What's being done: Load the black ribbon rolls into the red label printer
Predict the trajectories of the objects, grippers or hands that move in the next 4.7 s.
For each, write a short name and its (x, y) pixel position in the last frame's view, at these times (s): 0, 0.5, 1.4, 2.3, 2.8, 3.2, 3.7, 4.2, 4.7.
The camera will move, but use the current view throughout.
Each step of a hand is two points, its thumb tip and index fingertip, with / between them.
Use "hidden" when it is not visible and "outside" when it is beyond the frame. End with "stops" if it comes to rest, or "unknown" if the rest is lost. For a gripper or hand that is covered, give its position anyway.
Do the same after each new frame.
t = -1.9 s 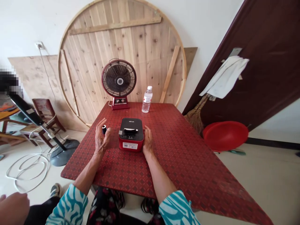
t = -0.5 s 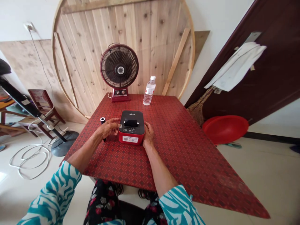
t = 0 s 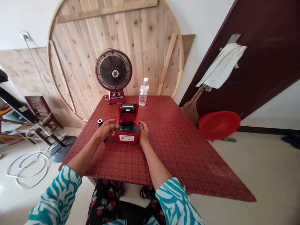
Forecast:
black ribbon roll with white core: (100, 124) (100, 124) (100, 124) (100, 124) (100, 124) (100, 124) (100, 124) (105, 119) (127, 123)
black ribbon roll with white core: (127, 124) (127, 124) (128, 123) (128, 121) (109, 114) (110, 116) (112, 119) stops
left hand: (118, 126)/(117, 121) (118, 117)/(118, 115) (122, 123)/(131, 125) (127, 122)/(130, 118) (110, 114)/(109, 110) unknown

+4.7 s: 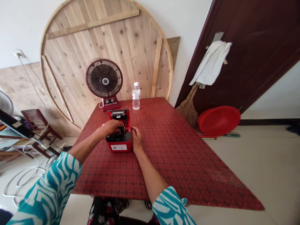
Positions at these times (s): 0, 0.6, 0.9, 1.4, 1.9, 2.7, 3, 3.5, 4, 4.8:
left hand: (118, 131)/(123, 129) (115, 126)/(119, 127) (113, 138)/(116, 132) (115, 139)/(117, 135) (116, 140)/(113, 129) (89, 131)/(90, 124) (102, 131)/(98, 124) (101, 130)/(103, 130) (109, 133)/(109, 128) (108, 134)/(110, 128)
right hand: (133, 130)/(130, 128) (133, 130)/(130, 127) (133, 130)/(131, 127) (132, 110)/(129, 109) (135, 129)/(129, 130) unknown

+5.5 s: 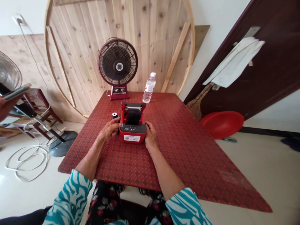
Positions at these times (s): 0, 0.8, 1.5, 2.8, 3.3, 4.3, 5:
black ribbon roll with white core: (133, 119) (133, 119) (133, 119) (102, 122) stops
black ribbon roll with white core: (115, 116) hidden hidden (102, 121) (103, 122) hidden (131, 119)
left hand: (122, 125)/(122, 118) (127, 115)/(129, 115) (131, 123)/(135, 121) (108, 122)/(102, 121) (107, 118)/(106, 114) unknown

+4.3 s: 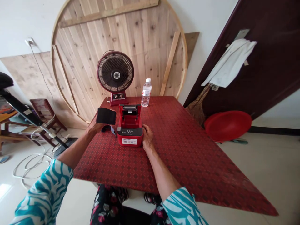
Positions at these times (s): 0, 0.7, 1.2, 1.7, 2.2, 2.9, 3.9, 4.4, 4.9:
right hand: (143, 128)/(140, 125) (143, 128)/(139, 125) (143, 128)/(139, 125) (144, 110)/(142, 107) (147, 120)/(139, 120) (151, 124)/(148, 118) (146, 124)/(143, 121) stops

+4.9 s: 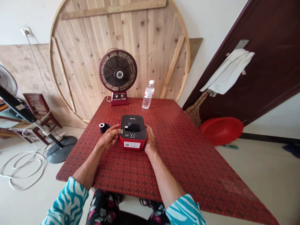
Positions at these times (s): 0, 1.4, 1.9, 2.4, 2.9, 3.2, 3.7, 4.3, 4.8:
black ribbon roll with white core: (103, 128) (103, 128) (103, 128) (103, 128) (103, 128) (103, 128) (103, 129) (135, 125) (134, 128)
black ribbon roll with white core: hidden (133, 126) (131, 127) (133, 125) (112, 121) stops
left hand: (122, 131)/(121, 126) (131, 128)/(135, 130) (128, 130)/(135, 131) (129, 127)/(134, 123) (111, 122)/(112, 119) (112, 122)/(111, 117) (105, 131)/(104, 126) (132, 126)/(132, 121) (129, 128)/(134, 129)

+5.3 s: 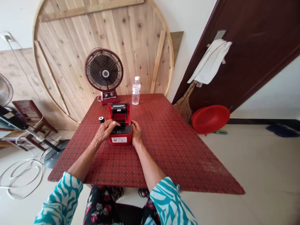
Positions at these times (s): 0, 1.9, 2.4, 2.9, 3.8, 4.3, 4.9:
left hand: (116, 121)/(120, 126) (103, 126)/(106, 121) (108, 126)/(109, 120) (108, 126)/(110, 120) (109, 127)/(111, 121) (109, 128)/(110, 121) (109, 126)/(109, 120)
right hand: (132, 124)/(130, 121) (139, 122)/(137, 118) (135, 122)/(133, 120) stops

